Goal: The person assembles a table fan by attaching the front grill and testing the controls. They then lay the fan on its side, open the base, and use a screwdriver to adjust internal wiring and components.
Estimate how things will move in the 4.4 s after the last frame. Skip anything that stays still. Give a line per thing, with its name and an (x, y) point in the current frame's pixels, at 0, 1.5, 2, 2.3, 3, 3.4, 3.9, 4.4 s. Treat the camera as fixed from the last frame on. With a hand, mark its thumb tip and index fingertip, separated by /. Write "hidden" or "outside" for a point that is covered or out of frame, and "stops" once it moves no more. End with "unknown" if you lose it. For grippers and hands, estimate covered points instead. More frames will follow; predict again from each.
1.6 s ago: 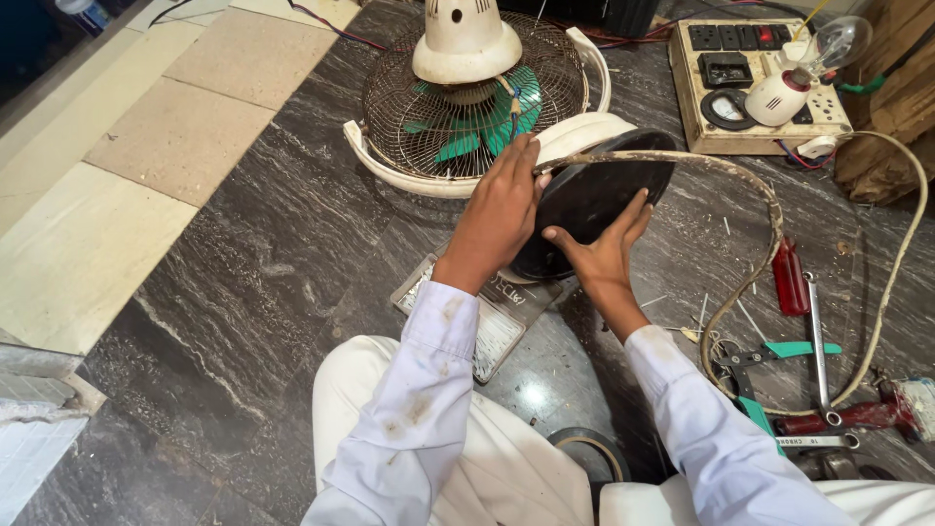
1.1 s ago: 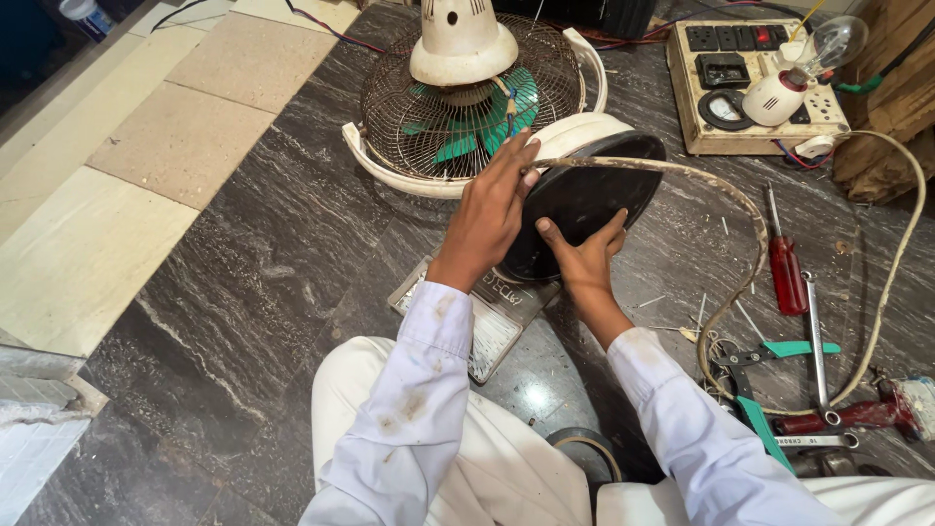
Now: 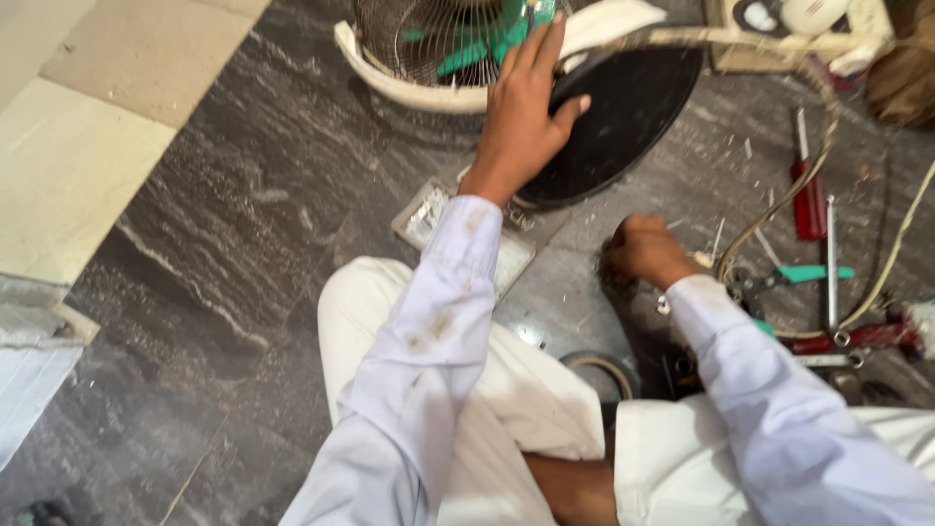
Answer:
black round fan base cover: (617, 120) (589, 131) stops
left hand: (581, 101)/(555, 17) (565, 115)/(549, 27) (570, 114)/(554, 26) (572, 115)/(554, 25) (579, 111)/(559, 21) (578, 112)/(560, 21) (571, 113)/(558, 22) (570, 113)/(556, 23)
right hand: (607, 257)/(618, 247) (602, 93)/(604, 89) (607, 93)/(606, 82) (616, 92)/(615, 81) (626, 83)/(613, 83) (628, 71)/(613, 78) (624, 68)/(619, 71) (620, 74)/(611, 79)

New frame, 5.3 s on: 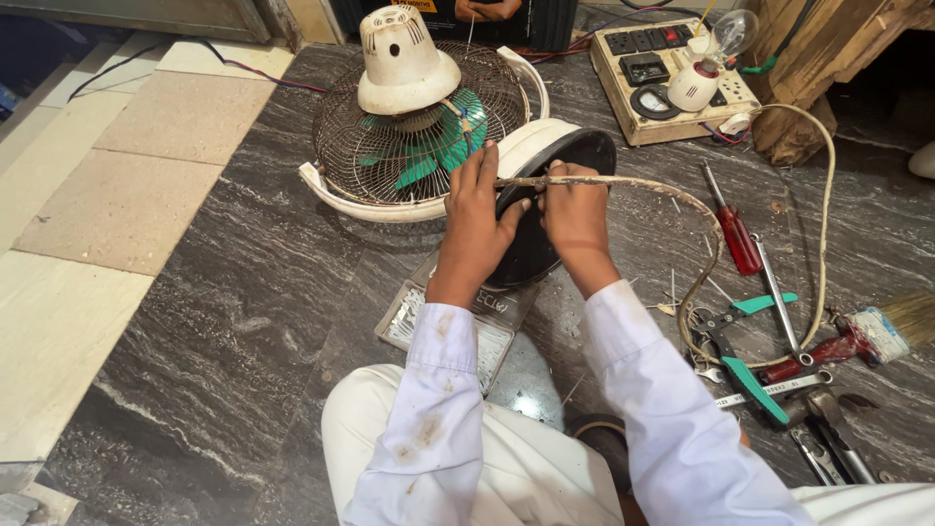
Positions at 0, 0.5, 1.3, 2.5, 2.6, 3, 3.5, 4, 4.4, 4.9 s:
black round fan base cover: (538, 213) (540, 212) (544, 212) (547, 214) (547, 212) (539, 220) (548, 209) (564, 201) (558, 200) (552, 185)
left hand: (524, 205)/(490, 141) (527, 203)/(488, 137) (527, 204)/(492, 141) (533, 216)/(491, 141) (534, 216)/(491, 140) (511, 182)/(502, 156) (506, 176)/(499, 165) (527, 166)/(512, 136) (530, 178)/(524, 138) (530, 161)/(514, 143)
right hand: (554, 158)/(541, 193) (549, 180)/(556, 170) (555, 167)/(549, 184) (559, 157)/(549, 182) (557, 158)/(548, 184) (557, 182)/(562, 142) (567, 174)/(567, 136) (593, 177)/(603, 138) (575, 172)/(578, 136) (571, 179)/(573, 147)

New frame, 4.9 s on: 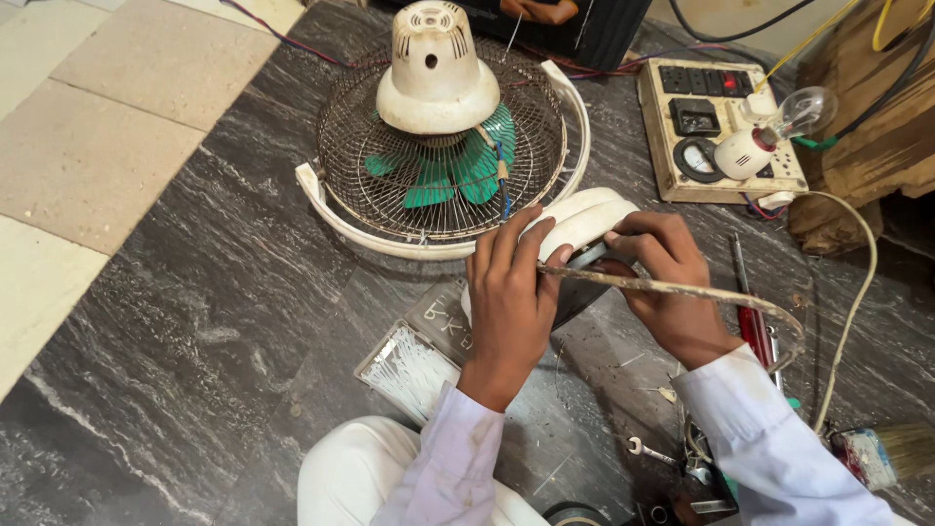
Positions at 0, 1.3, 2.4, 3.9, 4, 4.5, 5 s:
black round fan base cover: (581, 278) (592, 260) (601, 251) (594, 258) (594, 256) (589, 267) (583, 269)
left hand: (565, 253)/(549, 223) (587, 280)/(544, 259) (580, 280)/(575, 264) (583, 287)/(559, 272) (583, 284)/(562, 272) (586, 280)/(562, 277) (580, 273)/(549, 284)
right hand: (602, 268)/(614, 240) (601, 274)/(610, 263) (605, 262)/(592, 277) (603, 275)/(604, 282) (602, 275)/(603, 282) (602, 276)/(607, 283) (602, 278)/(607, 269)

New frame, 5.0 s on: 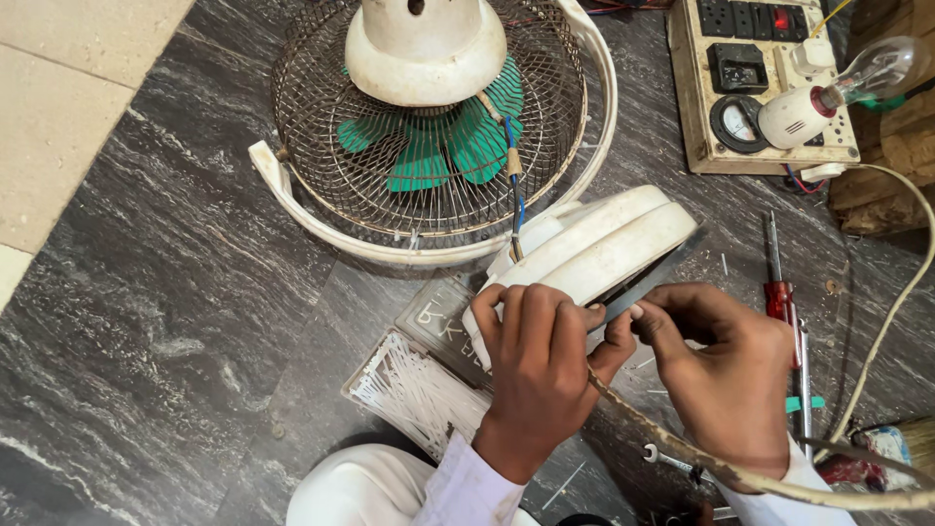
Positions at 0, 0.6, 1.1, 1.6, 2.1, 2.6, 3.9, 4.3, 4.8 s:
black round fan base cover: (622, 298) (644, 285) (642, 281) (630, 274) (638, 266) (637, 270) (640, 267) (636, 264) (642, 278)
left hand: (621, 310)/(583, 324) (627, 317)/(599, 303) (621, 313)/(601, 299) (616, 304)/(596, 280) (622, 284)/(561, 223) (583, 273)/(558, 229) (602, 278)/(557, 213) (614, 302)/(559, 215) (613, 282)/(565, 207)
right hand: (643, 306)/(648, 293) (648, 307)/(651, 301) (646, 304)/(647, 303) (642, 289)/(639, 289) (625, 295)/(639, 277) (625, 270)/(605, 290) (623, 284)/(628, 274) (630, 255)/(614, 262) (755, 291)/(840, 270)

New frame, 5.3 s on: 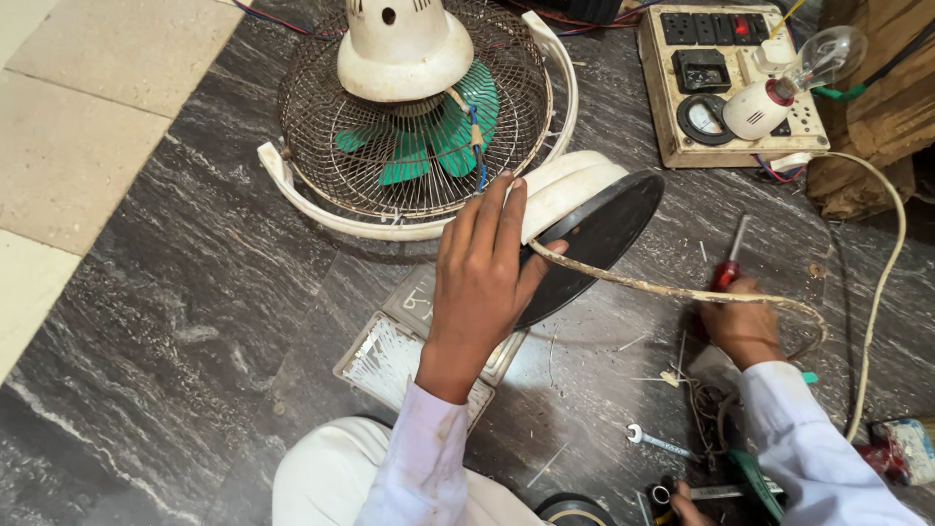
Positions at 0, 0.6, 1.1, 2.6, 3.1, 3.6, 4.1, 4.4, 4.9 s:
black round fan base cover: (587, 245) (582, 254) (583, 254) (568, 276) stops
red-handled screwdriver: (726, 273) (660, 340) (660, 346) (609, 346) (609, 346) (593, 353) (644, 364) (630, 364) (612, 350)
left hand: (563, 247)/(517, 184) (530, 228)/(517, 197) (527, 227)/(520, 188) (507, 225)/(500, 192) (521, 240)/(496, 194) (599, 393)/(571, 398) (646, 396)/(613, 390) (638, 379)/(595, 375) (616, 386)/(604, 406)
right hand: (705, 298)/(740, 284) (669, 375)/(677, 333) (668, 387)/(676, 360) (618, 448)/(626, 428) (596, 377)/(650, 328) (573, 386)/(586, 348) (661, 333)/(640, 335) (653, 333)/(622, 324) (620, 321)/(609, 328)

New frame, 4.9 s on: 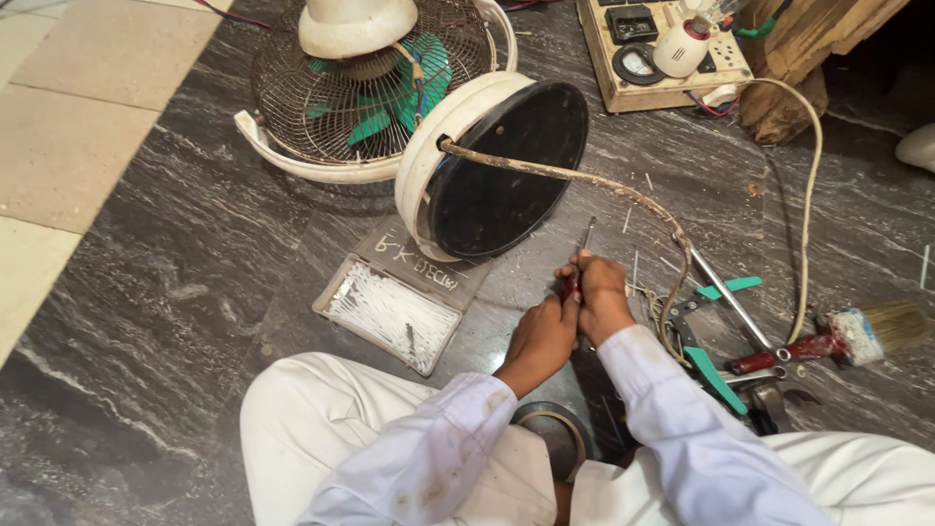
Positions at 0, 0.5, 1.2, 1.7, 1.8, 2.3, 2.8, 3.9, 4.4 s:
red-handled screwdriver: (576, 275) (584, 272) (589, 265) (594, 283) (588, 281) (596, 285) (585, 286) (572, 298) (578, 301)
left hand: (575, 295)/(569, 323) (585, 288)/(567, 308) (589, 287)/(581, 305) (607, 287)/(596, 316) (600, 284)/(584, 317) (616, 292)/(604, 301) (605, 313)/(588, 324) (596, 306)/(582, 301) (597, 299)/(587, 316)
right hand: (582, 252)/(573, 259) (593, 230)/(587, 234) (606, 217)/(597, 214) (624, 221)/(615, 231) (616, 223)/(607, 230) (620, 213)/(618, 222) (617, 223)/(608, 232) (617, 227)/(604, 238) (632, 225)/(616, 239)

